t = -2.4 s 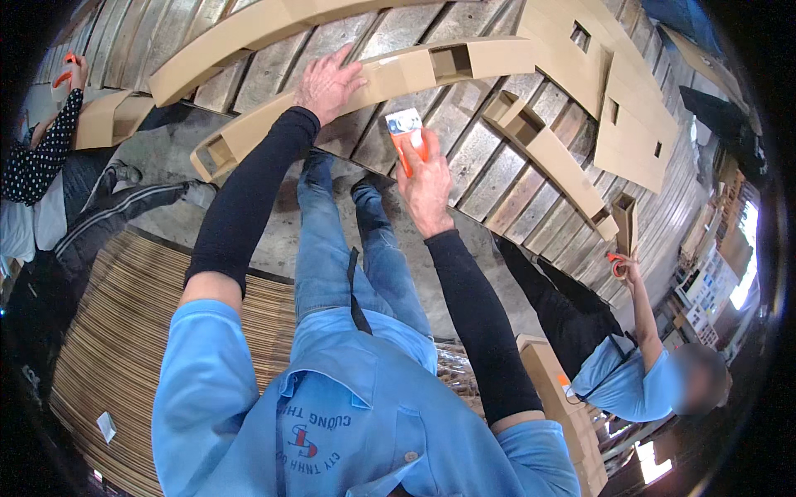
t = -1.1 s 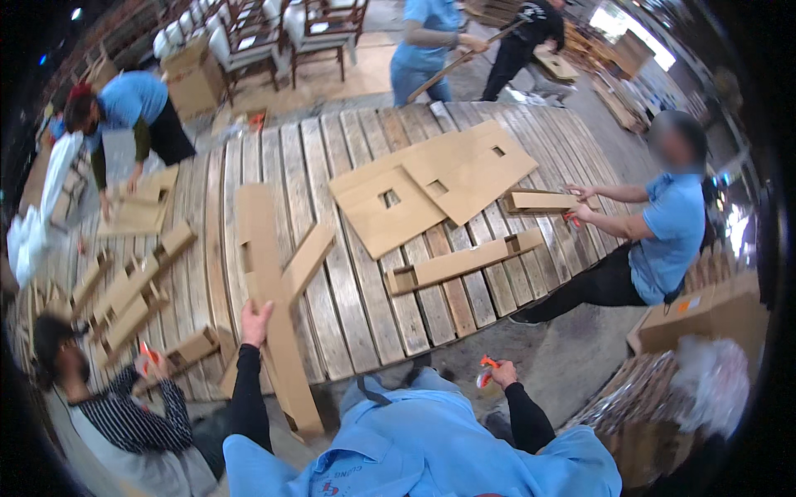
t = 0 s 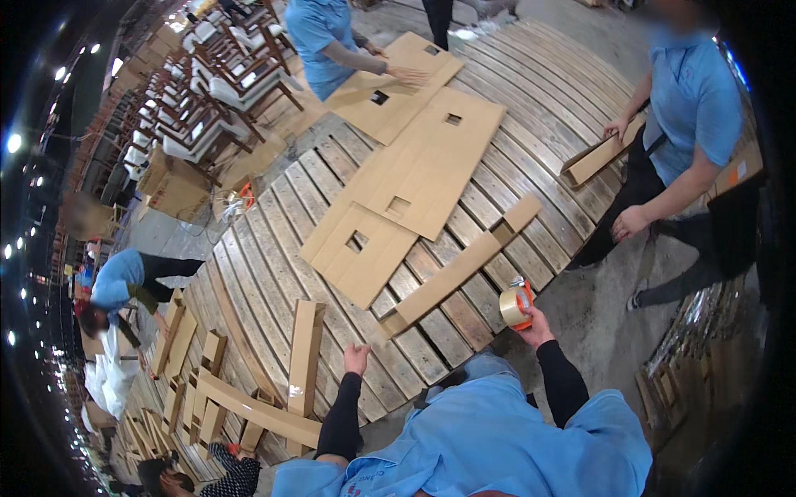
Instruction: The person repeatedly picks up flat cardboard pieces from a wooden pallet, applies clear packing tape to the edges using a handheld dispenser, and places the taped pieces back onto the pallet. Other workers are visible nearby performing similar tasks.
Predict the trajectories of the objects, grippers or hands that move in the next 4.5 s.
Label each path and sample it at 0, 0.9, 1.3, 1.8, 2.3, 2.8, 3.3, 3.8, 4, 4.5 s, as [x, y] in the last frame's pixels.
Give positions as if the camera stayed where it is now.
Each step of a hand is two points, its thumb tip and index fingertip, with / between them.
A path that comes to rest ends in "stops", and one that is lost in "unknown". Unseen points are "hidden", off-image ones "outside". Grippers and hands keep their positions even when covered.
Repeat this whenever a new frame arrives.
orange tape dispenser: [517, 304] [567, 315] [555, 283] [486, 252] [543, 275] [616, 276] [591, 277] [574, 266] [559, 268] [568, 255]
creased cardboard piece with two holes: [429, 162] [440, 158] [445, 133] [431, 189] [469, 285] [537, 286] [527, 274] [515, 273] [515, 270] [505, 272]
left hand: [370, 345]/[363, 349] [442, 218]/[426, 228] [440, 185]/[443, 187] [408, 278]/[403, 268] [424, 409]/[411, 377] [484, 384]/[482, 366] [475, 373]/[469, 364] [485, 370]/[478, 365] [494, 365]/[483, 363] [536, 305]/[532, 300]
right hand: [526, 309]/[517, 303] [570, 314]/[566, 312] [561, 284]/[555, 279] [478, 255]/[473, 255] [542, 276]/[532, 273] [615, 274]/[609, 269] [591, 271]/[580, 267] [574, 267]/[569, 263] [565, 270]/[562, 264] [568, 261]/[562, 257]

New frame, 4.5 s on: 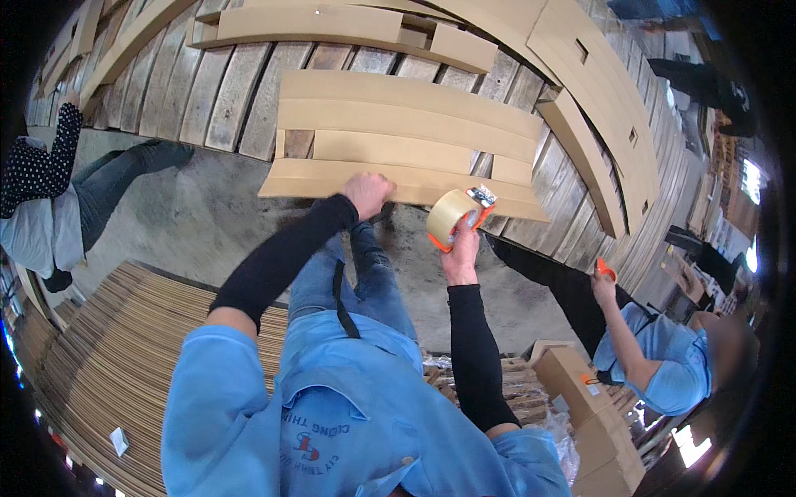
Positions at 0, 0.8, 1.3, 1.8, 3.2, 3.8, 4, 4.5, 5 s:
orange tape dispenser: [459, 216] [439, 166] [459, 182] [483, 147] [481, 181] [475, 176] [483, 198] [490, 187] [486, 204]
creased cardboard piece with two holes: [400, 139] [413, 123] [428, 140] [432, 156] [450, 147] [450, 166] [453, 158] [464, 172] [471, 174]
left hand: [378, 200]/[382, 192] [411, 117]/[395, 88] [403, 184]/[410, 153] [416, 174]/[421, 166] [452, 166]/[466, 143] [436, 186]/[438, 161] [444, 179]/[440, 156] [460, 174]/[456, 165] [474, 184]/[466, 174]
right hand: [451, 219]/[453, 208] [436, 166]/[439, 160] [456, 180]/[458, 170] [489, 161]/[505, 145] [478, 205]/[479, 183] [474, 199]/[473, 176] [481, 220]/[481, 198] [489, 212]/[490, 190] [480, 223]/[483, 207]

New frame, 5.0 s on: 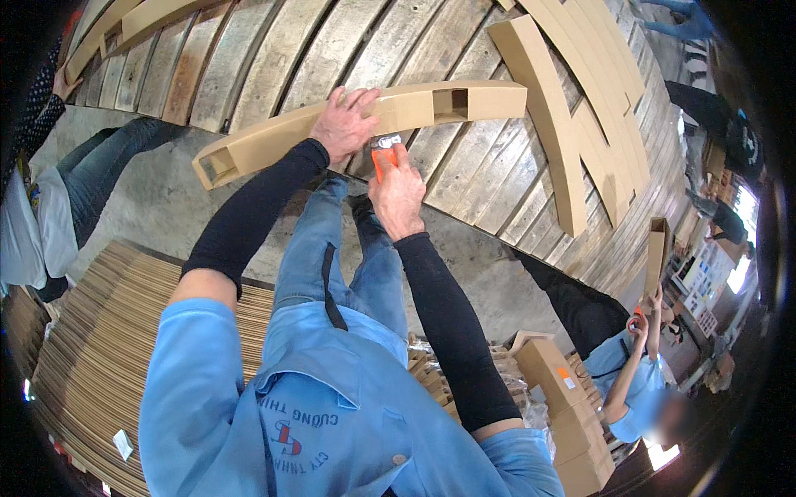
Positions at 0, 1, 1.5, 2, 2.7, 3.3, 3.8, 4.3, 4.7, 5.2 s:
orange tape dispenser: [387, 155] [449, 326] [508, 261] [527, 270] [538, 153] [518, 281] [530, 280] [526, 227] [529, 221] [530, 232]
creased cardboard piece with two holes: [361, 117] [258, 19] stops
creased cardboard piece with two holes: hidden [565, 22] [565, 22] [564, 33] [684, 139] [530, 223] [488, 173] [503, 189] [499, 186] [514, 226]
left hand: [376, 132]/[367, 121] [281, 82]/[281, 53] [517, 141]/[523, 121] [529, 42]/[537, 39] [680, 135]/[686, 132] [452, 274]/[460, 269] [465, 222]/[458, 213] [497, 207]/[487, 195] [499, 172]/[482, 147] [491, 252]/[492, 219]
right hand: [379, 180]/[382, 159] [457, 326]/[455, 321] [514, 271]/[508, 258] [531, 275]/[523, 262] [539, 152]/[542, 138] [518, 284]/[522, 272] [533, 282]/[534, 269] [529, 230]/[527, 218] [532, 221]/[530, 210] [536, 233]/[528, 217]

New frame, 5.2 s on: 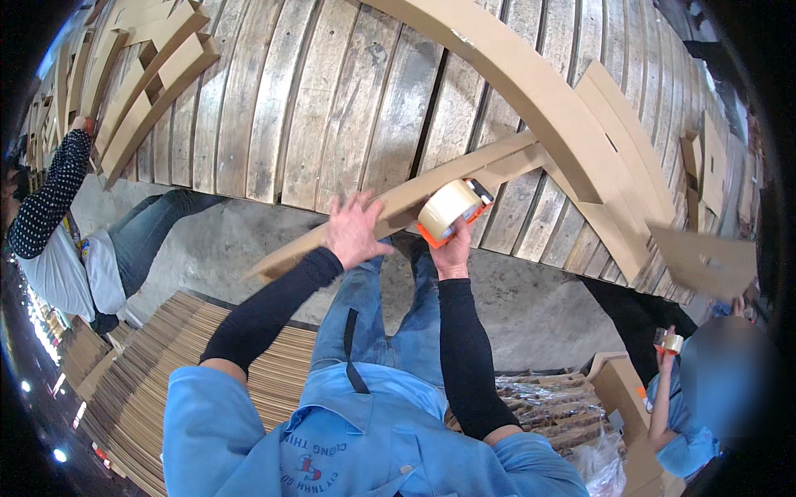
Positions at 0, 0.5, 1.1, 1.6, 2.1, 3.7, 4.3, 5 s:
orange tape dispenser: [453, 211] [486, 222] [483, 148] [451, 171] [474, 197] [490, 186] [488, 194] [572, 271]
creased cardboard piece with two holes: [396, 205] [395, 185] [410, 199] [407, 206] [414, 207] [487, 195] [476, 205] [418, 165]
left hand: [386, 247]/[375, 203] [419, 191]/[418, 183] [429, 196]/[431, 182] [433, 199]/[434, 186] [436, 192]/[445, 175] [437, 172]/[420, 149] [462, 166]/[435, 142] [380, 142]/[359, 116]
right hand: [457, 211]/[449, 193] [487, 221]/[500, 196] [489, 153]/[496, 132] [450, 173]/[455, 156] [475, 217]/[472, 191] [493, 211]/[490, 183] [492, 213]/[490, 193] [582, 272]/[575, 253]

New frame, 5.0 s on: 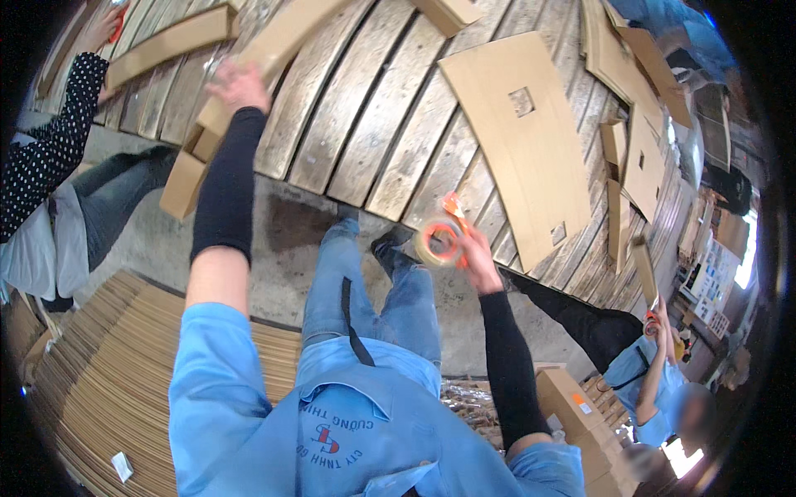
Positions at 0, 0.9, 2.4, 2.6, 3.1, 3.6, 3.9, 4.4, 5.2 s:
orange tape dispenser: [442, 235] [522, 272] [536, 233] [544, 229] [541, 237] [552, 279] [538, 248] [568, 214] [546, 234]
creased cardboard piece with two holes: [246, 77] [436, 89] stops
creased cardboard piece with two holes: [525, 143] [524, 160] [537, 199] [537, 194] [541, 222] [533, 240] [527, 242] [545, 214] [535, 215]
left hand: [260, 89]/[246, 64] [448, 65]/[422, 36] [500, 202]/[491, 185] [511, 173]/[507, 149] [495, 222]/[497, 182] [474, 248]/[481, 240] [473, 246]/[475, 244] [505, 217]/[508, 210] [510, 218]/[516, 209]
right hand: [453, 236]/[449, 217] [525, 271]/[527, 268] [546, 231]/[542, 222] [548, 224]/[540, 213] [546, 230]/[540, 217] [565, 274]/[555, 257] [545, 244]/[538, 233] [567, 227]/[581, 209] [544, 247]/[547, 234]

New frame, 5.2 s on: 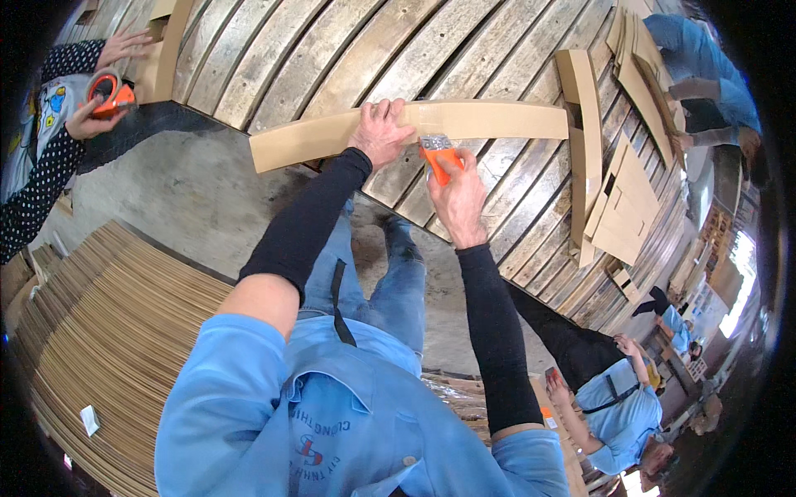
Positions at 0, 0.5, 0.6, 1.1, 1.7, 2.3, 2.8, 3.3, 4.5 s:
orange tape dispenser: [439, 158] [445, 155] [439, 144] [436, 122] [453, 152] [443, 203] [516, 302] [560, 310] [564, 349]
creased cardboard piece with two holes: [408, 122] [417, 128] [416, 121] [411, 120] [431, 146] [451, 142] [419, 60] stops
creased cardboard piece with two holes: [627, 203] [627, 203] [627, 203] [627, 203] [627, 203] [627, 203] [627, 203] [621, 205] [608, 303]
left hand: [399, 142]/[407, 130] [415, 147]/[430, 116] [406, 138]/[416, 108] [403, 138]/[399, 111] [410, 161]/[414, 145] [453, 151]/[446, 126] [479, 156]/[485, 131] [579, 245]/[586, 229] [540, 323]/[555, 317]
right hand: [435, 177]/[440, 158] [437, 179]/[443, 159] [431, 166]/[437, 147] [433, 143]/[435, 125] [448, 181]/[451, 159] [450, 208]/[451, 198] [522, 308]/[516, 295] [563, 313]/[560, 296] [568, 343]/[567, 330]

